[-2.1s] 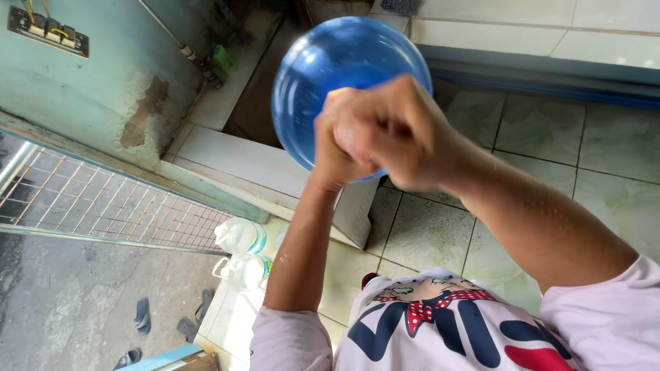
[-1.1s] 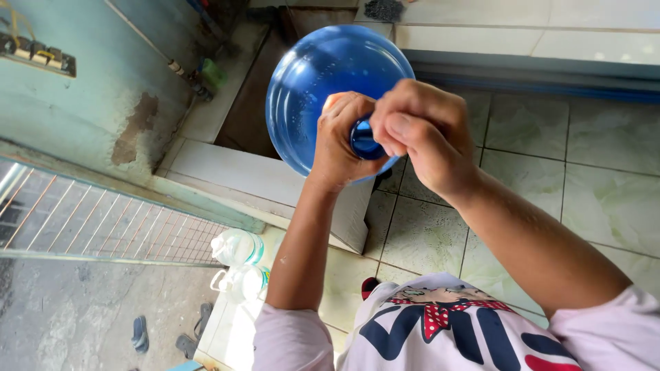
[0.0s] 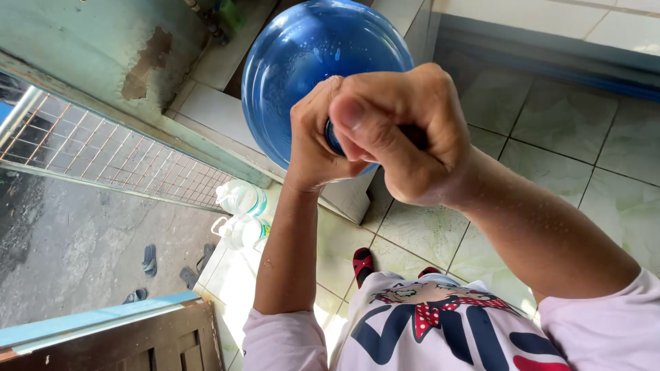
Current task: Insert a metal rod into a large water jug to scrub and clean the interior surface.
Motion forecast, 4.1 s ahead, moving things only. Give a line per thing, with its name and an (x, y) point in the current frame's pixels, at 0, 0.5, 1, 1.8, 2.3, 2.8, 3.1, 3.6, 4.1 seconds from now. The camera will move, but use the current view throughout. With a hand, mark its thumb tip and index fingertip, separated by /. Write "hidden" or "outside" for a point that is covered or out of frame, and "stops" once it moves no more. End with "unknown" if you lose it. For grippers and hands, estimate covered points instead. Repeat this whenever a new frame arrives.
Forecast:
large blue water jug: (325, 74) (338, 76) (340, 73) (349, 68) (352, 66) (357, 67) (356, 68) (358, 66) (352, 71)
metal rod with red handle: (412, 136) (420, 163) (422, 166) (420, 156) (425, 158) (434, 176) (462, 188) (444, 171) (408, 152)
left hand: (380, 139)/(364, 108) (382, 153)/(367, 114) (394, 158)/(374, 117) (387, 159)/(382, 117) (391, 158)/(382, 117) (408, 170)/(395, 120) (403, 167)/(399, 121) (397, 164)/(395, 118) (398, 144)/(392, 117)
right hand: (346, 107)/(369, 156) (347, 131)/(355, 169) (358, 149)/(375, 174) (348, 128)/(357, 161) (359, 141)/(374, 164) (364, 160)/(383, 175) (385, 167)/(396, 191) (374, 144)/(386, 172) (341, 137)/(369, 165)

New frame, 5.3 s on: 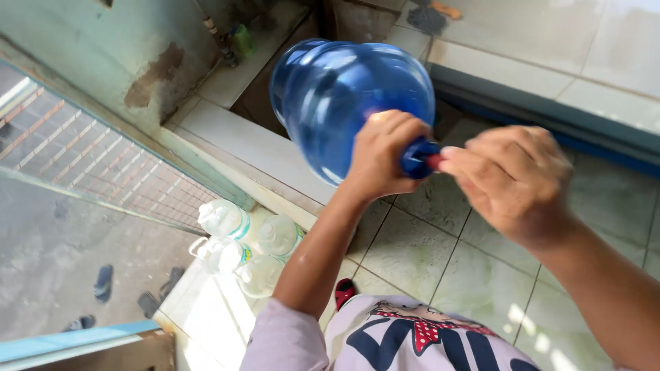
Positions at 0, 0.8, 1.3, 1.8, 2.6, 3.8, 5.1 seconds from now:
large blue water jug: (353, 105) (377, 89) (389, 93) (382, 88) (384, 64) (367, 118) (349, 98)
metal rod with red handle: (437, 162) (507, 180) (488, 171) (441, 158) (450, 102) (423, 146) (417, 158)
left hand: (437, 166)/(426, 137) (485, 184)/(500, 160) (444, 174)/(444, 126) (416, 166)/(401, 126) (409, 143)/(398, 116) (432, 136)/(407, 104) (386, 145)/(367, 119)
right hand: (446, 163)/(453, 153) (503, 186)/(524, 184) (467, 152)/(455, 156) (391, 138)/(418, 174) (407, 78)/(428, 129) (487, 135)/(473, 167) (391, 132)/(379, 155)

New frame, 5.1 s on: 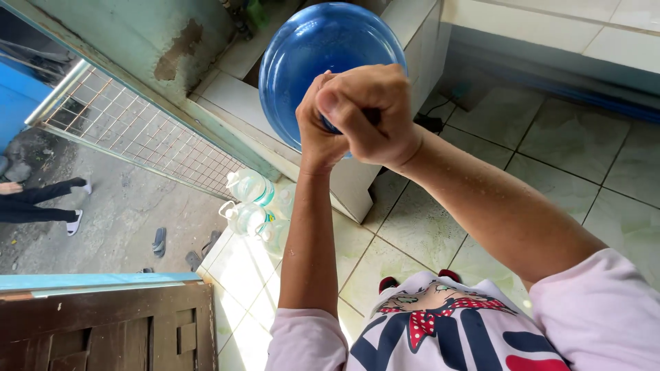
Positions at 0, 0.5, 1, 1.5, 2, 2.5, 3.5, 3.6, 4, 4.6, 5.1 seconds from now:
large blue water jug: (330, 64) (341, 53) (338, 66) (341, 73) (340, 70) (331, 62) (338, 55) (332, 63) (342, 55) (340, 60) (346, 69)
metal rod with red handle: (369, 115) (362, 86) (375, 131) (382, 142) (407, 124) (346, 80) (371, 83) (392, 88) (358, 90) (380, 93) (389, 119)
left hand: (367, 113)/(348, 86) (377, 115)/(361, 100) (369, 110)/(357, 84) (375, 116)/(366, 93) (376, 114)/(360, 88) (363, 101)/(344, 82) (377, 112)/(360, 93) (372, 112)/(356, 89) (376, 112)/(363, 95) (382, 124)/(364, 105) (379, 122)/(364, 99)
right hand: (337, 85)/(337, 113) (324, 67)/(357, 107) (341, 111)/(370, 127) (345, 123)/(361, 138) (370, 93)/(380, 129) (306, 56)/(332, 101) (329, 59)/(347, 108) (352, 65)/(369, 108) (321, 72)/(352, 112) (335, 69)/(364, 116) (346, 98)/(375, 137)

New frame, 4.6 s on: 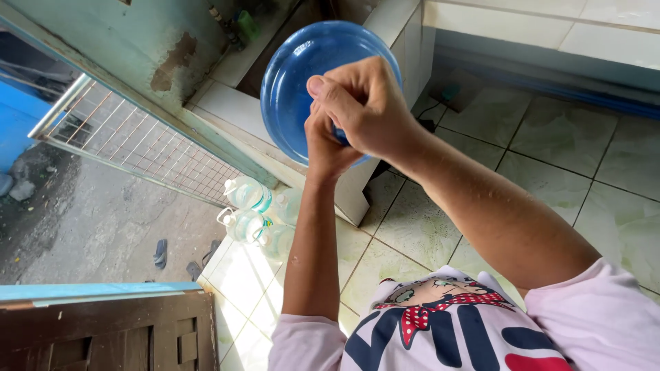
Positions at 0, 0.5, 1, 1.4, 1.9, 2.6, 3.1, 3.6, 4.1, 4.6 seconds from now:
large blue water jug: (322, 70) (328, 78) (337, 88) (375, 74) (450, 51) (325, 75) (302, 86) (323, 91) (324, 89) (320, 86)
metal rod with red handle: (359, 99) (368, 122) (393, 137) (427, 125) (488, 151) (406, 105) (330, 127) (346, 140) (384, 139) (378, 130)
left hand: (366, 128)/(348, 111) (363, 127)/(347, 106) (373, 136)/(359, 111) (409, 135)/(409, 107) (506, 144)/(504, 108) (389, 108)/(372, 74) (340, 139)/(327, 119) (368, 147)/(356, 121) (366, 150)/(354, 117) (366, 147)/(353, 112)
right hand: (315, 78)/(346, 121) (326, 105)/(358, 141) (364, 114)/(363, 133) (410, 141)/(434, 144) (479, 171)/(500, 169) (386, 111)/(396, 92) (290, 136)/(320, 153) (306, 123)/(313, 144) (339, 114)/(357, 146) (330, 118)/(351, 142)

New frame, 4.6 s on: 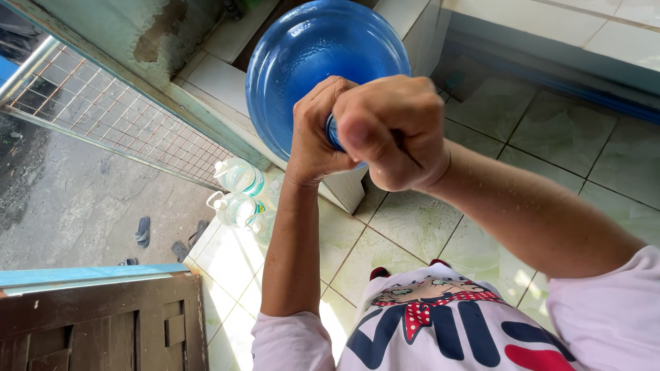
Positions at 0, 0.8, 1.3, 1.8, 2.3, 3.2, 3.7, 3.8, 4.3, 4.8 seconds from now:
metal rod with red handle: (396, 137) (348, 117) (377, 126) (347, 160) (373, 102) (374, 155) (354, 107) (364, 104) (359, 111) (423, 121)
left hand: (374, 144)/(362, 104) (357, 123)/(346, 113) (354, 125)/(345, 98) (360, 121)/(358, 105) (369, 119)/(354, 96) (373, 117)/(369, 93) (376, 111)/(360, 81) (385, 108)/(365, 82) (377, 117)/(366, 87) (409, 131)/(398, 102)
right hand: (342, 122)/(362, 146) (302, 132)/(349, 143) (333, 100)/(347, 136) (311, 169)/(349, 167) (335, 91)/(355, 126) (342, 161)/(367, 158) (367, 60)/(383, 107) (401, 47)/(400, 103) (370, 64)/(379, 109) (433, 138)/(439, 117)

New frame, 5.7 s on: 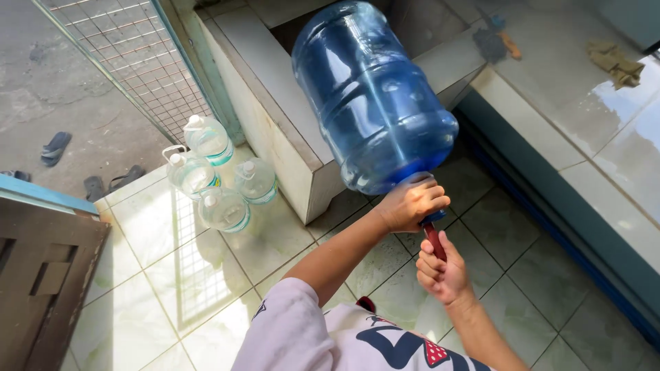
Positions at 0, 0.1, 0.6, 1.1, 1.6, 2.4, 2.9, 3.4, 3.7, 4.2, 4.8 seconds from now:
large blue water jug: (373, 101) (370, 103) (363, 104) (338, 105) (334, 107) (305, 104) (297, 99) (328, 106) (336, 101) (328, 103) (334, 99)
metal rod with red handle: (434, 240) (434, 228) (434, 229) (419, 224) (411, 224) (387, 221) (381, 229) (407, 233) (419, 223) (408, 227) (423, 221)
left hand: (428, 218)/(442, 205) (427, 217)/(442, 202) (435, 208)/(442, 193) (409, 221)/(419, 206) (403, 224)/(418, 203) (385, 189)/(383, 190) (375, 177)/(372, 181) (407, 184)/(397, 190) (408, 180)/(397, 186) (404, 173)/(393, 180) (415, 168)/(388, 178)
right hand: (444, 232)/(432, 251) (437, 228)/(435, 247) (423, 223)/(433, 230) (408, 222)/(410, 226) (400, 226)/(408, 233) (380, 222)/(383, 220) (377, 240)/(386, 248) (393, 229)/(401, 230) (413, 223)/(417, 221) (394, 231)/(396, 226) (412, 218)/(421, 215)

